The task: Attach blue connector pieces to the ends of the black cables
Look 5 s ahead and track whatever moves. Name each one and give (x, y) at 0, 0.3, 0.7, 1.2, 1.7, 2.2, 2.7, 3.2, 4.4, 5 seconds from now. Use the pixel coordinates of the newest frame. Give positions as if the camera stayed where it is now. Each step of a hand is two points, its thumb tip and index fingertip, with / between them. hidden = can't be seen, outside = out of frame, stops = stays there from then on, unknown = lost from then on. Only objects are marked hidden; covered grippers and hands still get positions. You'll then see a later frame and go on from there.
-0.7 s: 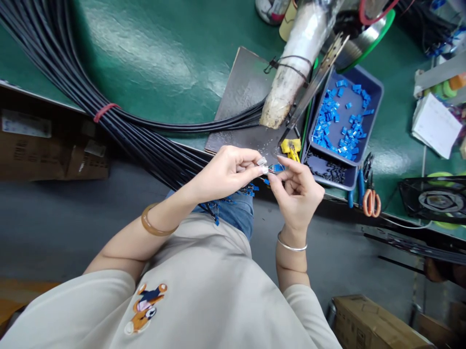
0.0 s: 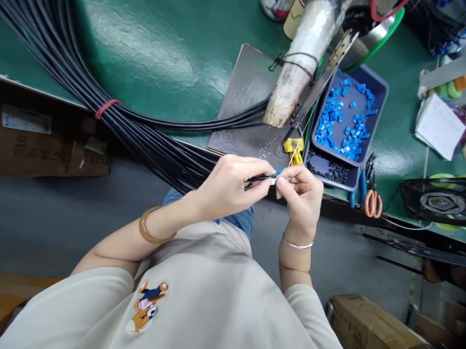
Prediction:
black cable with stripped end: (258, 177) (254, 173) (256, 170) (255, 169) (255, 169) (255, 169) (264, 150) (271, 143) stops
small blue connector piece: (280, 172) (278, 170) (278, 170) (276, 169) (276, 171) (276, 170) (281, 153) (285, 146) stops
left hand: (270, 179)/(273, 184) (271, 175)/(269, 183) (268, 175)/(271, 182) (269, 172)/(266, 180) (269, 174)/(263, 181) (266, 173)/(266, 179) (277, 157)/(264, 164) (281, 149)/(271, 157) (276, 150)/(274, 159) (275, 150)/(273, 159)
right hand: (279, 176)/(280, 180) (284, 165)/(279, 172) (285, 164)/(282, 176) (283, 162)/(280, 176) (284, 164)/(281, 176) (284, 163)/(281, 176) (305, 166)/(310, 161) (288, 162)/(289, 166) stops

